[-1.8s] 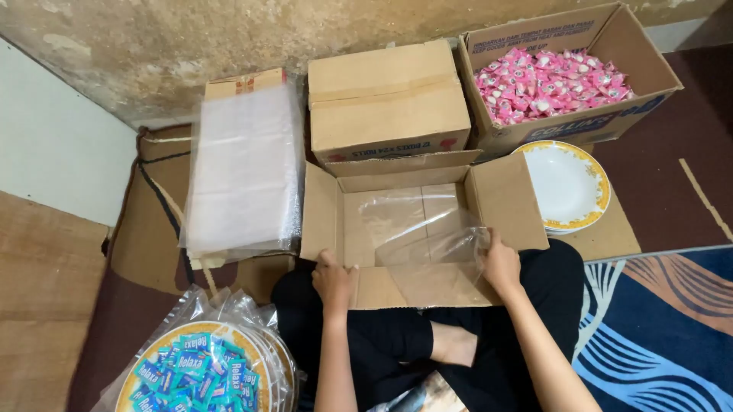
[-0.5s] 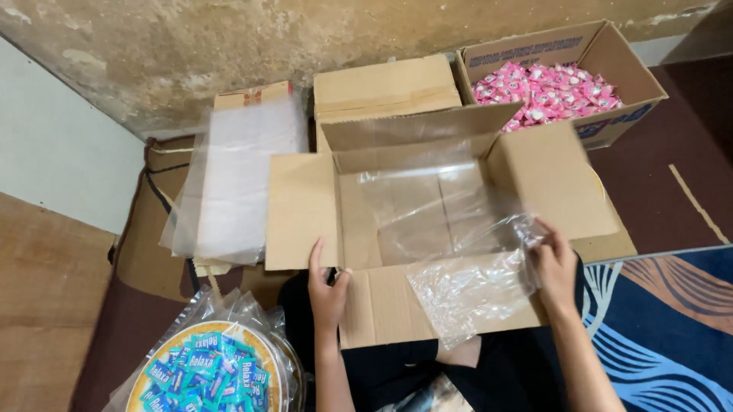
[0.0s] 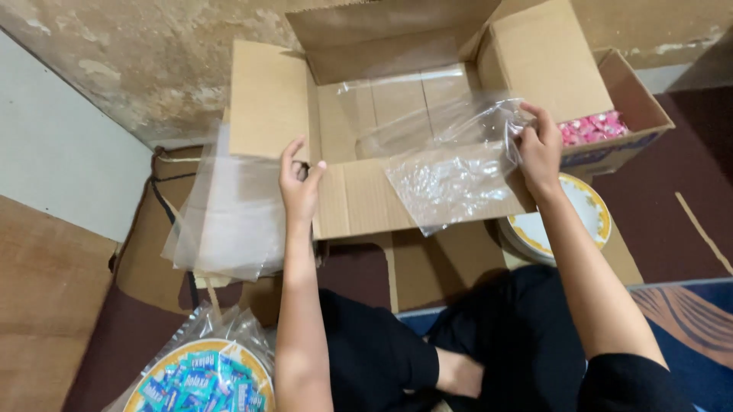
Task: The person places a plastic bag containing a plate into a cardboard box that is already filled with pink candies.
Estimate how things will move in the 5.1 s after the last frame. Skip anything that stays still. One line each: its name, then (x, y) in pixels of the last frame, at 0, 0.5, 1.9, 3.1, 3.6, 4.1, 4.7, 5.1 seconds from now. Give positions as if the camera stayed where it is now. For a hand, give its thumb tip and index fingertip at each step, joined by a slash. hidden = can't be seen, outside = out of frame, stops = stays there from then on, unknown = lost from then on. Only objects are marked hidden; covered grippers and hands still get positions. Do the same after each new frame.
empty open cardboard box: (410, 120) (402, 98) (402, 107) stops
clear plastic bag: (449, 166) (430, 139) (629, 225) (253, 209) (275, 220) (249, 214) stops
stack of yellow-rimmed plates: (555, 223) (555, 223) (555, 223) (555, 223) (555, 223) (555, 223) (555, 223) (579, 216)
white yellow-rimmed plate: (558, 217) (558, 217) (558, 217) (558, 217) (558, 217) (558, 217) (558, 217) (582, 212)
left hand: (323, 165)/(298, 138) (330, 138)/(319, 120) (498, 196)/(495, 190) (179, 219)/(124, 218) (283, 230)/(268, 234) (501, 192)/(472, 195) (507, 179)/(484, 173) (533, 217)/(511, 228)
right hand: (525, 137)/(518, 105) (493, 113)/(486, 96) (687, 233)/(681, 217) (323, 205)/(308, 186) (427, 219)/(415, 219) (637, 180)/(635, 198) (662, 156)/(655, 179) (587, 222)/(598, 227)

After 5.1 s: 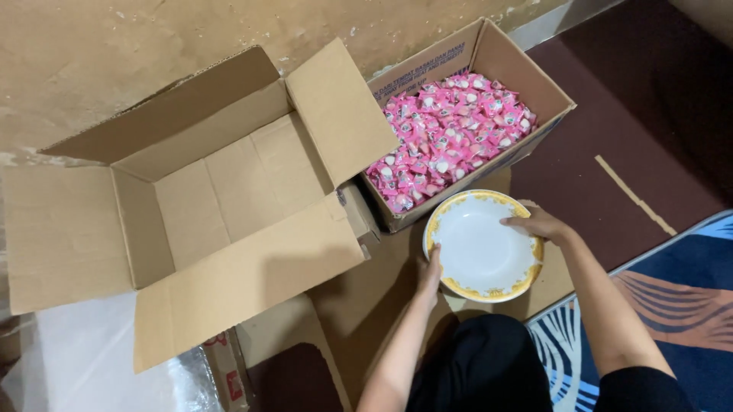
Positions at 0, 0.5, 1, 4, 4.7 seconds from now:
cardboard box of pink candies: (456, 132) (456, 132) (456, 132) (490, 411) (340, 407)
stack of yellow-rimmed plates: (482, 248) (487, 250) (523, 260) hidden (529, 258)
white yellow-rimmed plate: (483, 245) (488, 246) (525, 258) hidden (532, 255)
left hand: (440, 246)/(426, 255) (449, 250)/(436, 253) (488, 278)/(470, 272) outside outside
right hand: (500, 216)/(513, 211) (504, 221)/(519, 219) (548, 228)/(560, 227) outside/(656, 406) outside/(483, 397)

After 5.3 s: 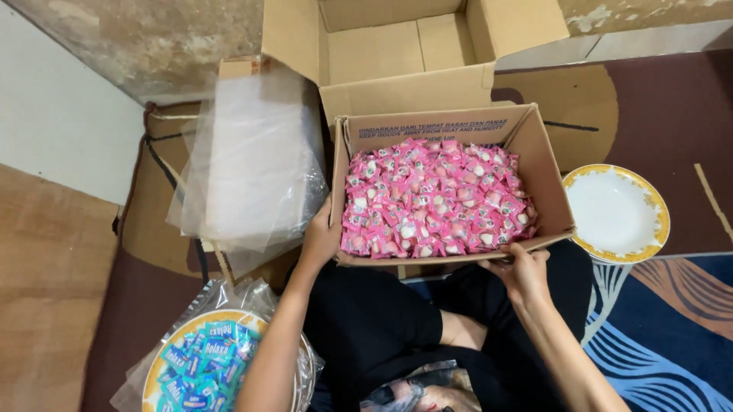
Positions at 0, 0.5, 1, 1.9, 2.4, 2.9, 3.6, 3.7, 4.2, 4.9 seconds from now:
clear plastic bag: (258, 166) (258, 166) (258, 166) (258, 166) (258, 166) (247, 166) (369, 239) (377, 236) (450, 221) (447, 227)
cardboard box of pink candies: (444, 192) (432, 194) (426, 195) (430, 203) (422, 209) (431, 204) stops
left hand: (337, 223)/(333, 193) (340, 216)/(334, 195) (336, 225)/(323, 207) (410, 267)/(404, 262) (396, 266)/(394, 260) (278, 220)/(269, 209) (401, 274)/(400, 267) (411, 282)/(409, 264) (406, 316)/(393, 283) (411, 305)/(418, 300)
right hand: (506, 244)/(523, 242) (482, 244)/(496, 240) (473, 239)/(481, 239) (485, 259)/(487, 249) (485, 261)/(487, 257) (484, 259)/(488, 257) (424, 305)/(425, 259) (437, 287)/(430, 260) (518, 280)/(513, 267) (528, 269)/(520, 263)

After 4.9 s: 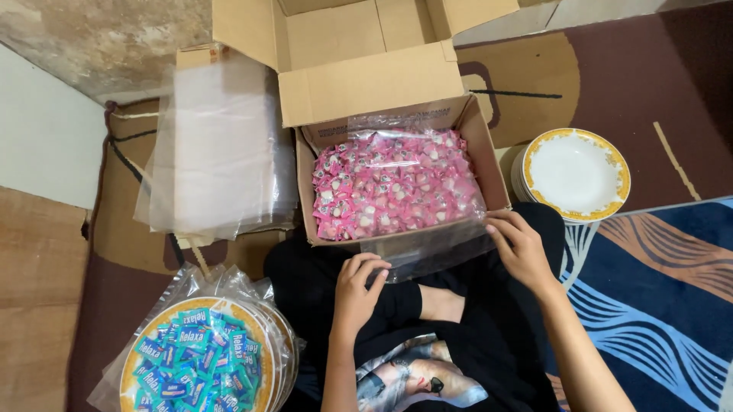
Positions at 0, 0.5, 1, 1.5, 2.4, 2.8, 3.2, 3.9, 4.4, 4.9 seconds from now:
clear plastic bag: (415, 197) (411, 190) (417, 187) (418, 186) (418, 186) (418, 186) (422, 178) (421, 169) (405, 76) (383, 120)
white yellow-rimmed plate: (576, 174) (576, 174) (576, 174) (574, 174) (587, 155) (553, 261) (466, 311) (466, 241) (431, 205) (401, 189)
left hand: (383, 272)/(390, 267) (360, 249)/(370, 237) (371, 230)/(375, 199) (380, 241)/(384, 213) (373, 247)/(378, 219) (377, 251)/(380, 220) (389, 253)/(390, 221) (384, 243)/(398, 213) (354, 203)/(363, 182) (348, 198)/(357, 174)
right hand: (489, 226)/(481, 221) (480, 218)/(478, 222) (565, 178)/(552, 171) (599, 207)/(612, 213) (630, 171)/(644, 168) (601, 222)/(605, 200) (499, 270)/(505, 238) (525, 199)/(528, 187) (491, 169)/(504, 149) (447, 172)/(456, 169)

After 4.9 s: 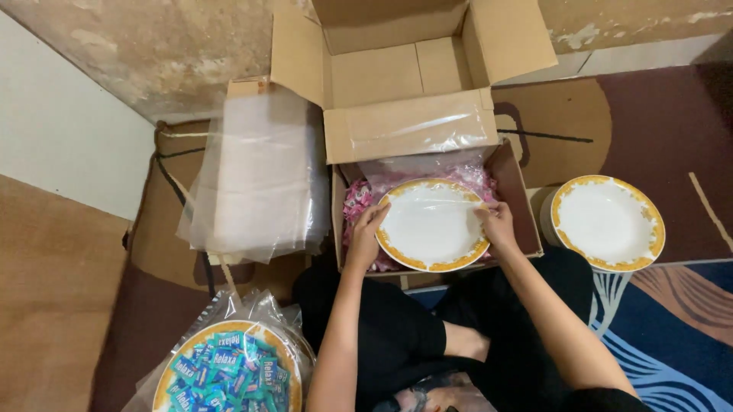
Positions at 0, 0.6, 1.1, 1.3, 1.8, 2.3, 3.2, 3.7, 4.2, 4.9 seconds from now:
clear plastic bag: (421, 158) (404, 154) (405, 172) stops
white yellow-rimmed plate: (433, 224) (419, 204) (411, 202) stops
pink wrapped candies: hidden hidden hidden hidden hidden (356, 231) (384, 218) (406, 196) stops
pink wrapped candies: hidden hidden hidden hidden hidden (478, 213) (468, 210) (429, 213) (421, 209) (421, 209)
left hand: (380, 228)/(391, 206) (378, 230)/(389, 208) (366, 231)/(377, 209) (381, 245)/(364, 218) (364, 243)/(359, 236) (360, 238)/(353, 230) (384, 234)/(380, 218) (385, 231)/(388, 218) (373, 243)/(360, 220) (379, 247)/(364, 229)
right hand: (477, 209)/(487, 206) (461, 199)/(470, 196) (462, 206)/(464, 200) (459, 232)/(470, 208) (467, 235)/(470, 221) (473, 217)/(481, 219) (469, 223)/(463, 207) (438, 231)/(438, 213) (459, 242)/(467, 220) (468, 230)/(472, 225)

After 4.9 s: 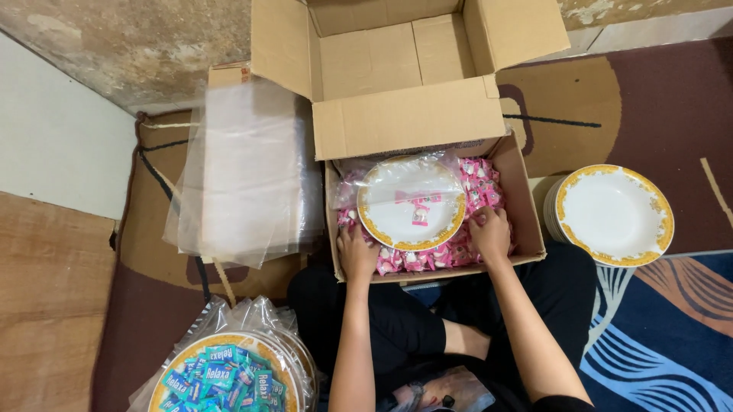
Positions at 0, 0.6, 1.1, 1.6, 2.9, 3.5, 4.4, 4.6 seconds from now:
left hand: (378, 244)/(361, 225) (361, 236)/(361, 234) (384, 225)/(387, 222) (362, 234)/(360, 221) (363, 231)/(363, 223) (390, 223)/(392, 220) (382, 218)/(385, 211) (360, 234)/(354, 215)
right hand: (471, 222)/(475, 217) (477, 220)/(477, 217) (458, 221)/(454, 217) (468, 226)/(476, 207) (478, 220)/(477, 211) (452, 220)/(448, 214) (458, 215)/(455, 209) (468, 224)/(477, 204)

